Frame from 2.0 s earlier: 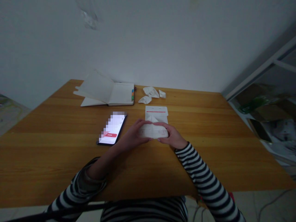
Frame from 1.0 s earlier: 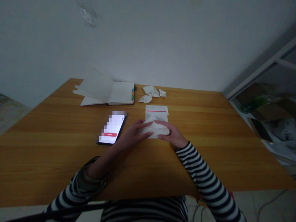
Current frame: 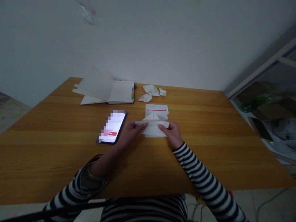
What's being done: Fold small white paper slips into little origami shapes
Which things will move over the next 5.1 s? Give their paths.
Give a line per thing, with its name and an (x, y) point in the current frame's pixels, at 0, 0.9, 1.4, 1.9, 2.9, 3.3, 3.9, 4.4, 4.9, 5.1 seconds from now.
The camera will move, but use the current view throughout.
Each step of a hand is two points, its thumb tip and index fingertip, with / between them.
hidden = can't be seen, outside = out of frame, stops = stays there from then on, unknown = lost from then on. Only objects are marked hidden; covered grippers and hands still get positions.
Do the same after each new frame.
white paper slip folded into origami: (152, 123) (155, 122) (154, 124) (155, 121) (155, 124) (154, 122) (154, 123) (155, 126) (156, 127) (158, 126)
left hand: (149, 124)/(148, 128) (146, 121)/(146, 118) (152, 126)/(144, 115) (144, 121)/(139, 110) (150, 130)/(147, 115) (147, 126)/(147, 125) (152, 127)/(143, 119) (157, 133)/(153, 126) (155, 139)/(152, 117) (153, 135)/(150, 115)
right hand: (158, 126)/(162, 129) (157, 126)/(163, 132) (155, 127)/(161, 119) (161, 126)/(163, 115) (160, 128)/(157, 126) (163, 126)/(162, 122) (159, 124)/(165, 120) (156, 126)/(160, 118) (163, 122)/(160, 115) (163, 122)/(161, 114)

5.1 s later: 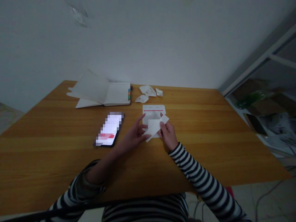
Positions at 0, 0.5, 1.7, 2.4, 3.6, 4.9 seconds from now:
white paper slip folded into origami: (155, 126) (153, 127) (152, 130) (153, 128) (150, 128) (148, 127)
left hand: (150, 136)/(147, 116) (152, 133)/(157, 127) (147, 132)/(151, 125) (150, 130)/(152, 120) (146, 125)/(150, 122) (150, 133)/(145, 116)
right hand: (160, 122)/(158, 115) (152, 129)/(149, 120) (159, 125)/(154, 127) (147, 136)/(154, 119) (155, 129)/(152, 123) (153, 131)/(153, 128)

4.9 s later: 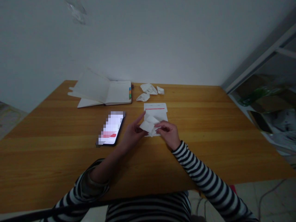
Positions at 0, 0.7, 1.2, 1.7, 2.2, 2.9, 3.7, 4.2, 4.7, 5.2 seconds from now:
white paper slip folded into origami: (150, 126) (151, 127) (147, 132) (153, 127) (155, 128) (153, 132) (155, 125) (151, 128) (152, 128) (155, 124)
left hand: (151, 132)/(147, 115) (147, 124)/(148, 118) (144, 121)/(150, 121) (147, 125)/(148, 124) (151, 125)/(151, 120) (155, 132)/(153, 129) (149, 125)/(147, 117) (148, 126)/(144, 115) (149, 127)/(149, 117) (149, 125)/(150, 125)
right hand: (155, 129)/(155, 127) (156, 134)/(157, 133) (152, 135)/(154, 136) (159, 126)/(163, 130) (159, 125)/(160, 119) (155, 128)/(156, 116) (158, 127)/(153, 124) (162, 127)/(155, 124) (157, 128)/(156, 130) (156, 128)/(159, 131)

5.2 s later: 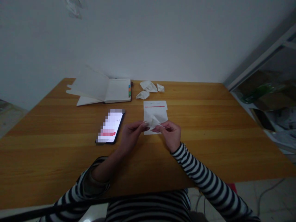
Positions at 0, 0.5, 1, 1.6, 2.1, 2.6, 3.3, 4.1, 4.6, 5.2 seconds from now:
white paper slip folded into origami: (154, 123) (155, 122) (151, 121) (155, 123) (154, 123) (153, 124) (154, 133) (132, 133) (140, 133) (152, 121)
left hand: (148, 124)/(149, 123) (148, 122)/(146, 115) (143, 119)/(140, 111) (152, 130)/(154, 120) (153, 133)/(155, 119) (149, 125)/(153, 123) (151, 128)/(150, 134) (125, 113)/(129, 122) (138, 117)/(140, 125) (149, 123)/(147, 122)
right hand: (156, 126)/(159, 130) (157, 123)/(159, 119) (160, 122)/(157, 112) (155, 126)/(153, 114) (154, 128)/(151, 115) (156, 128)/(150, 128) (152, 127)/(153, 130) (137, 148)/(137, 149) (137, 146)/(141, 127) (155, 127)/(152, 120)

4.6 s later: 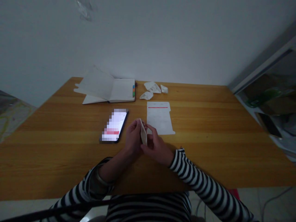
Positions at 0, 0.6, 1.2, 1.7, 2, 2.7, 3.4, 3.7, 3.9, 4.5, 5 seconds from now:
white paper slip folded into origami: (143, 133) (155, 121) (153, 123) (147, 123) (143, 126) (155, 128) (171, 116) (172, 117) (166, 123) (160, 128) (161, 127)
large white origami shape: (152, 87) (152, 87) (152, 87) (152, 87) (152, 87) (152, 87) (154, 89) (148, 80) (144, 99) (149, 119) (150, 119)
left hand: (142, 117)/(143, 125) (153, 123)/(150, 122) (152, 123)/(155, 128) (149, 120)/(152, 125) (137, 115)/(148, 119) (152, 108)/(152, 102) (156, 83)/(154, 82) (153, 75)/(147, 71) (145, 94)/(142, 90) (151, 124)/(146, 111) (151, 125)/(147, 113)
right hand: (140, 146)/(144, 127) (158, 127)/(155, 120) (155, 128)/(153, 123) (153, 132)/(150, 120) (146, 136)/(141, 127) (154, 127)/(154, 129) (171, 116)/(172, 113) (172, 117)/(172, 115) (165, 123)/(164, 117) (158, 128)/(157, 124) (160, 127)/(160, 121)

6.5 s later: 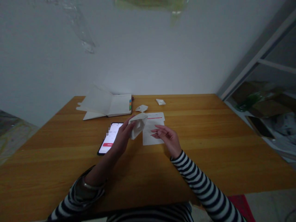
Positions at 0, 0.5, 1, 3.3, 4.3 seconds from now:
white paper slip folded into origami: (137, 129) (154, 138) (152, 138) (147, 97) (147, 97)
large white origami shape: (138, 121) (156, 130) (154, 131) (145, 96) (145, 96)
white paper slip with red stripe: (153, 126) (153, 126) (153, 126) (140, 133) (144, 131)
left hand: (136, 122)/(136, 115) (153, 131)/(154, 124) (154, 132)/(154, 122) (143, 131)/(142, 126) (137, 135)/(140, 119)
right hand: (158, 131)/(155, 126) (158, 129)/(154, 127) (153, 136)/(153, 123) (154, 145)/(143, 139) (156, 135)/(156, 132)

